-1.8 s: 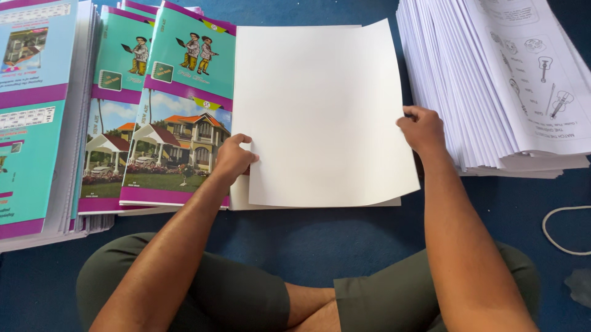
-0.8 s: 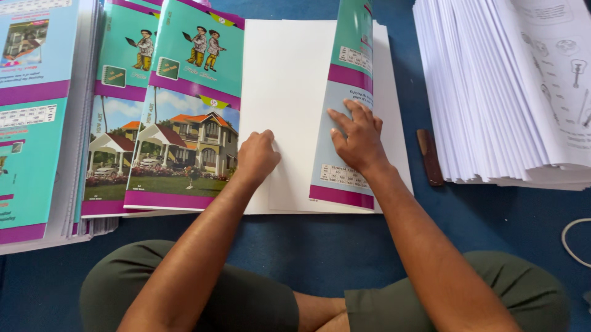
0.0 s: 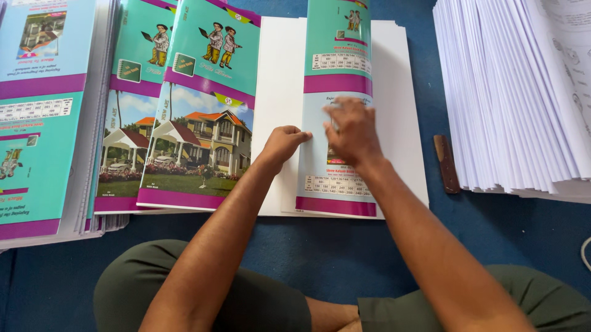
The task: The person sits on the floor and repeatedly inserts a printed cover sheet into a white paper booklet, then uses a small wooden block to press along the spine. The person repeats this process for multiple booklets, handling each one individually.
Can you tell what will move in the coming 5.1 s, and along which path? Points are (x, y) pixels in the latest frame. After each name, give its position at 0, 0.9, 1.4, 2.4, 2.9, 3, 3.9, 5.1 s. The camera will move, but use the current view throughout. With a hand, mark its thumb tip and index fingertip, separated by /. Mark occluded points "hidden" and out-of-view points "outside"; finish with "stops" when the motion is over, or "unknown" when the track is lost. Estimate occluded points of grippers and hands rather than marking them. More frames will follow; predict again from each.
small wooden block: (446, 164) (446, 164) (446, 164) (446, 164) (446, 164) (446, 164) hidden (430, 132)
left hand: (310, 134)/(306, 142) (297, 144)/(276, 129) (289, 142)/(277, 132) (318, 152)/(310, 132) (316, 151)/(318, 124) (314, 151)/(316, 125) (326, 145)/(319, 112) (323, 148)/(319, 113)
right hand: (325, 127)/(326, 110) (316, 126)/(339, 90) (313, 127)/(335, 91) (321, 125)/(335, 99) (321, 125)/(340, 100) (321, 125)/(340, 99) (394, 120)/(402, 104) (427, 139)/(434, 139)

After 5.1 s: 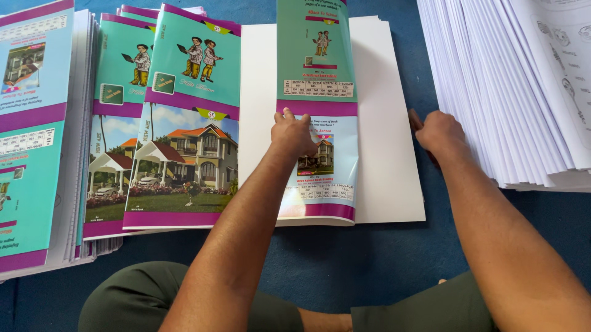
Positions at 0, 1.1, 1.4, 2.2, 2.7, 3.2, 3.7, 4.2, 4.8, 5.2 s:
small wooden block: (418, 127) (358, 136) (357, 112) (354, 64) (354, 40) (356, 24) (353, 40) (349, 68) (349, 109) (352, 134)
right hand: (419, 133)/(427, 132) (361, 143)/(350, 127) (359, 119)/(355, 102) (358, 72)/(357, 55) (357, 47)/(360, 32) (359, 33)/(366, 24) (355, 48)/(359, 33) (349, 75)/(350, 61) (349, 116)/(346, 101) (350, 139)/(344, 126)

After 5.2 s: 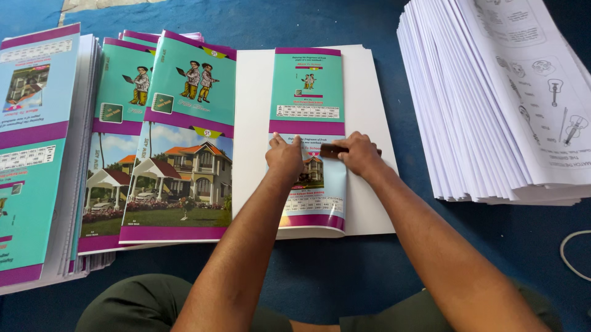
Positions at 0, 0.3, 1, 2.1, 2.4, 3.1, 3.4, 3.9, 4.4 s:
printed cover sheet: (307, 136) (307, 136) (307, 134) (304, 136) (306, 137) (298, 135) (295, 130) (286, 100) (240, 122)
small wooden block: (340, 151) (341, 167) (346, 215) (373, 199) (417, 168) (426, 185) stops
left hand: (304, 172)/(296, 136) (303, 170)/(295, 135) (297, 162)/(292, 138) (312, 169)/(313, 159) (347, 184)/(324, 164) (334, 175)/(331, 168) (322, 164)/(321, 160) (284, 141)/(283, 136) (223, 132)/(212, 117)
right hand: (338, 156)/(332, 143) (341, 171)/(333, 158) (350, 208)/(335, 199) (371, 194)/(362, 182) (407, 164)/(408, 154) (375, 177)/(393, 172) stops

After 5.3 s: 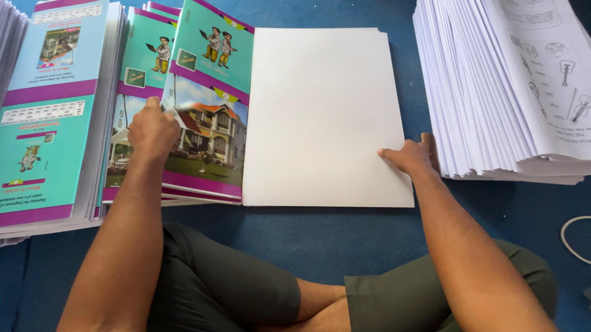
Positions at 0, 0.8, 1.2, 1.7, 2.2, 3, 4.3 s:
printed cover sheet: (323, 115) (327, 114) (328, 114) (330, 113) (336, 114) (338, 112) (324, 105)
left hand: (169, 113)/(158, 104) (217, 123)/(198, 103) (240, 137)/(233, 123) (258, 147)/(253, 147) (269, 149)/(259, 131) (290, 149)/(278, 130) (299, 133)/(296, 140)
right hand: (378, 152)/(406, 148) (387, 146)/(411, 136) (400, 140)/(403, 135) (403, 139)/(405, 133) (408, 124)/(411, 119) (358, 124)/(352, 107) (328, 113)/(345, 84)

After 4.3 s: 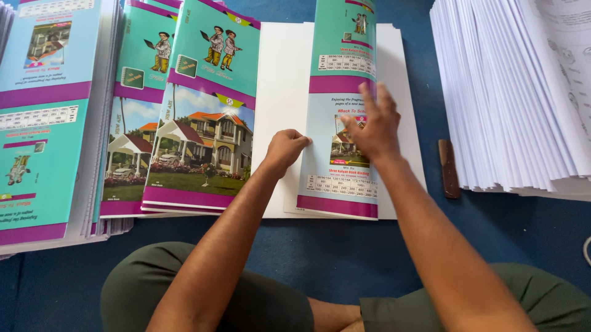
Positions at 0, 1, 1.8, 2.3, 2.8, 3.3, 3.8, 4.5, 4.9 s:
left hand: (310, 140)/(306, 146) (299, 150)/(274, 121) (292, 147)/(290, 123) (314, 150)/(308, 140) (314, 128)/(319, 105) (317, 128)/(314, 111) (323, 145)/(314, 111) stops
right hand: (343, 120)/(361, 88) (329, 129)/(354, 94) (327, 132)/(351, 97) (325, 130)/(349, 97) (335, 117)/(352, 83) (335, 119)/(350, 91) (335, 118)/(355, 90) (395, 114)/(397, 93) (434, 153)/(441, 152)

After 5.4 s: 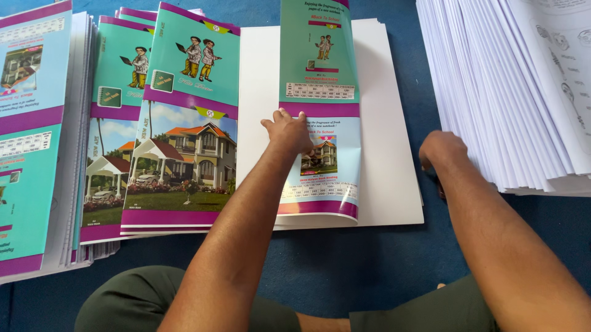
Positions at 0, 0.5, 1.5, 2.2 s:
small wooden block: (436, 181) (435, 178) (373, 117) (353, 115)
right hand: (427, 162)/(437, 156) (428, 159)/(436, 149) (390, 122)/(380, 101) (364, 128)/(356, 110)

